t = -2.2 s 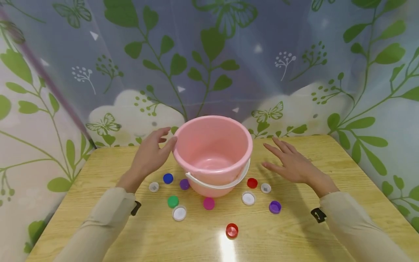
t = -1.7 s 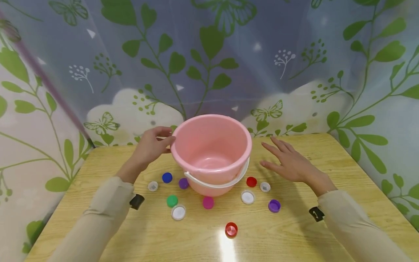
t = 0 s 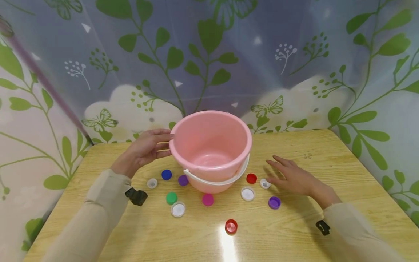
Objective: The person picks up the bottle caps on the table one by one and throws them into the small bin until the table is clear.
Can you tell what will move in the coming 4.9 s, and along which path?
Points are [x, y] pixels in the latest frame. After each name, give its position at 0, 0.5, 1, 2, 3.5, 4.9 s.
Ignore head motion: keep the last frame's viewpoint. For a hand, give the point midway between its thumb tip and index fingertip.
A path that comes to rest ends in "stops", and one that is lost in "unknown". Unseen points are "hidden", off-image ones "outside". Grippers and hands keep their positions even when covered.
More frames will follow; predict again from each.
small white bottle cap: [265, 183] [265, 183] [266, 184] [266, 183] [281, 144] [236, 118]
right hand: [264, 168] [262, 179] [262, 183] [261, 182] [274, 145] [233, 119]

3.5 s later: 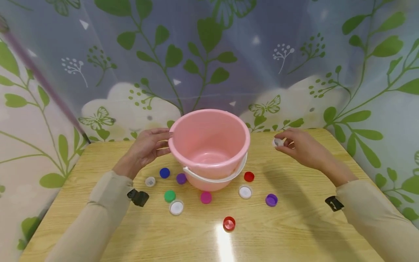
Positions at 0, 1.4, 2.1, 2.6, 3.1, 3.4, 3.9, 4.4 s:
small white bottle cap: [278, 143] [234, 116] [222, 121] [220, 126] [219, 129] [219, 129] [220, 130] [226, 155]
right hand: [272, 143] [231, 118] [219, 124] [217, 128] stops

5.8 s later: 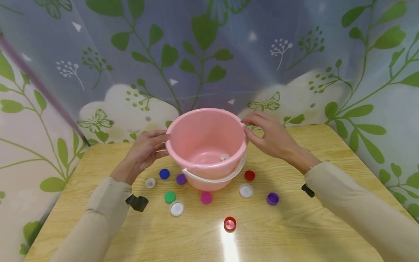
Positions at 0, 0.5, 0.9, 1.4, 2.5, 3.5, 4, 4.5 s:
purple bottle cap: [272, 199] [272, 199] [272, 199] [272, 199] [273, 197] [273, 176] [271, 148] [262, 127]
right hand: [240, 128] [255, 144] [261, 162] [262, 186] [266, 197] [266, 177] [265, 149] [256, 130]

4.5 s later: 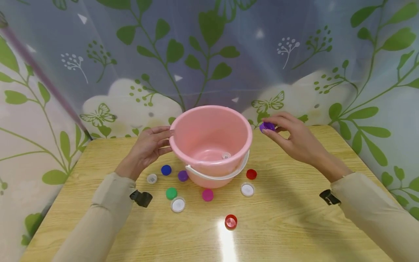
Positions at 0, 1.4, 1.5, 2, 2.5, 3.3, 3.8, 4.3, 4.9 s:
purple bottle cap: [267, 127] [215, 118] [214, 118] [213, 123] [213, 125] [217, 152] stops
right hand: [260, 129] [211, 119] [210, 120] [210, 123] [209, 127] [219, 115] [247, 112] [255, 137] [247, 165]

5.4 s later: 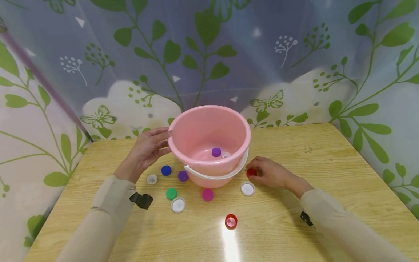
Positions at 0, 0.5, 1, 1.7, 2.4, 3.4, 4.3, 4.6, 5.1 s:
small red bottle cap: [251, 172] [252, 173] [252, 173] [256, 164] [267, 133] [240, 106] [218, 117] [218, 120] [219, 122]
right hand: [245, 171] [246, 173] [246, 172] [252, 162] [261, 134] [235, 109] [214, 120] [214, 121] [214, 124]

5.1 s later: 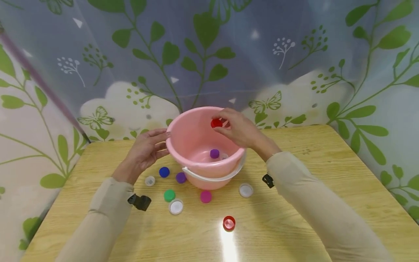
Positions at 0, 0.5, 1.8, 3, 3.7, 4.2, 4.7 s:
right hand: [213, 125] [213, 128] [214, 129] [246, 129] [248, 180] [242, 189] [241, 191]

